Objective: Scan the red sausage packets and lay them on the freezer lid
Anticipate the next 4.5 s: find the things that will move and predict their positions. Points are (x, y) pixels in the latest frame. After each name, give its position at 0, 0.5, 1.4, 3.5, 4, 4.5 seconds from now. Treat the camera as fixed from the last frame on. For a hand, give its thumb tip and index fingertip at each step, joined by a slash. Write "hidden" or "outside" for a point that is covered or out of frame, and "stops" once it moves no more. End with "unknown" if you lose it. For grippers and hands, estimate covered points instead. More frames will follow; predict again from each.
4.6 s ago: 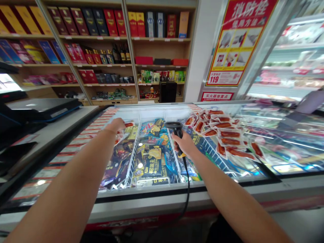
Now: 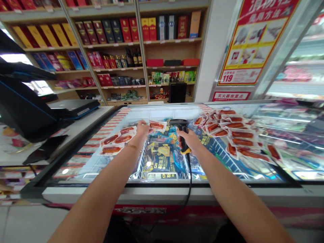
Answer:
black and yellow barcode scanner: (182, 129) (179, 130) (174, 133) (208, 125) (175, 130) (178, 130)
red sausage packet: (127, 130) (127, 130) (127, 130) (127, 130) (127, 130) (146, 123)
right hand: (176, 131)/(179, 132) (173, 133)/(176, 134) (168, 139)/(171, 138) (200, 128)/(204, 129) (170, 132)/(172, 133) (172, 132)/(175, 133)

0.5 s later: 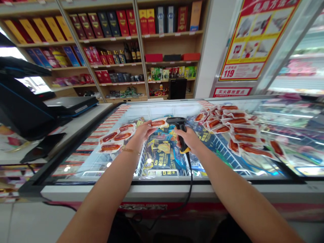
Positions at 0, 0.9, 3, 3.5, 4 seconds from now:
black and yellow barcode scanner: (180, 127) (174, 130) (209, 121) (176, 127) (178, 127)
red sausage packet: (126, 127) (126, 127) (126, 127) (126, 127) (146, 120)
right hand: (173, 130)/(177, 131) (168, 136)/(172, 135) (201, 124)/(205, 125) (170, 129)/(173, 130) (172, 129)/(175, 130)

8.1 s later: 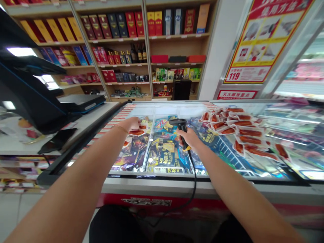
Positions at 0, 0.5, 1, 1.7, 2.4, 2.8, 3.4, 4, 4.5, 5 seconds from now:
black and yellow barcode scanner: (181, 128) (188, 125) (187, 125) (189, 125) (184, 128) (178, 130) (178, 130) (207, 125) (234, 120) (183, 124)
red sausage packet: (142, 127) (169, 123) (154, 120) (172, 129) (164, 122) (161, 120) (163, 120) (209, 113) (217, 119) (223, 125)
red sausage packet: (137, 132) (152, 126) (130, 130) (135, 132) stops
left hand: (139, 130)/(140, 127) (161, 125)/(162, 120) (146, 123)/(147, 120) (166, 135)/(159, 130) (158, 123)/(158, 125) (155, 121)/(157, 123) (156, 122)/(157, 123) (201, 113)/(202, 114) (193, 117)/(193, 116) (134, 136)/(132, 130)
right hand: (175, 131)/(178, 131) (181, 128)/(184, 128) (180, 128)/(184, 129) (182, 127)/(186, 128) (177, 132)/(180, 132) (173, 138)/(175, 137) (174, 137)/(175, 136) unknown

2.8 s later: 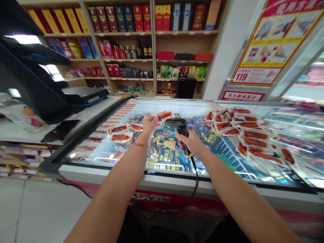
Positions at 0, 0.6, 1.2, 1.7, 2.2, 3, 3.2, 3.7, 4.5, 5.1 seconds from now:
black and yellow barcode scanner: (181, 128) (181, 128) (212, 124) (240, 120) (186, 121) (189, 125) (187, 126) (187, 128) (184, 128) (182, 128)
red sausage packet: (165, 115) (166, 116) (215, 112) (222, 119) (228, 127) stops
red sausage packet: (136, 127) (136, 127) (136, 127) (136, 127) (137, 127) (166, 124) (166, 124) (167, 122) (165, 117) (166, 118)
left hand: (157, 117)/(159, 119) (158, 118)/(159, 120) (205, 112)/(206, 113) (197, 116)/(196, 114) (136, 131)/(134, 125) (164, 125)/(158, 124) (161, 129)/(159, 127) (162, 126)/(162, 123) (163, 126)/(162, 115) (163, 125)/(162, 115)

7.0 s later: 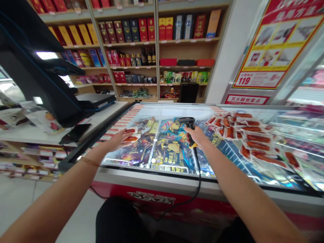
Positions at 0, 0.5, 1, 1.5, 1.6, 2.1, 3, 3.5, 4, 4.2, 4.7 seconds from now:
black and yellow barcode scanner: (189, 126) (194, 129) (192, 129) (191, 129) (191, 129) (183, 132) (187, 129) (250, 121) (238, 121) (212, 119) (186, 128)
red sausage packet: (130, 140) (150, 124) (172, 132) (173, 129) (174, 130) (165, 120) (167, 120) (217, 115) hidden hidden hidden
red sausage packet: (129, 131) (139, 124) (141, 122) stops
right hand: (183, 128)/(187, 129) (188, 131)/(191, 132) (186, 132)/(189, 133) (186, 133)/(187, 133) (185, 133)/(187, 133) (179, 139)/(182, 138) (182, 136)/(184, 135) (239, 125)/(244, 127) (228, 124)/(233, 127) (204, 123)/(208, 124) (180, 133)/(183, 132)

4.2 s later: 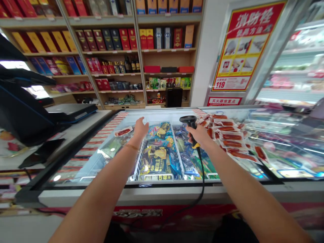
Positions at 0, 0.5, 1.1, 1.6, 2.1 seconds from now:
black and yellow barcode scanner: (191, 124) (169, 135) (165, 138) (161, 137) (158, 138)
red sausage packet: (124, 132) (126, 131) (134, 131) (143, 125) (143, 124)
left hand: (149, 123)/(144, 117) (124, 132)/(115, 129) (130, 134)/(130, 133) (139, 130)/(137, 123) (139, 130)/(136, 122)
right hand: (185, 128)/(188, 129) (163, 140)/(166, 139) (160, 143)/(164, 143) (156, 144)/(159, 142) (154, 148)/(158, 146)

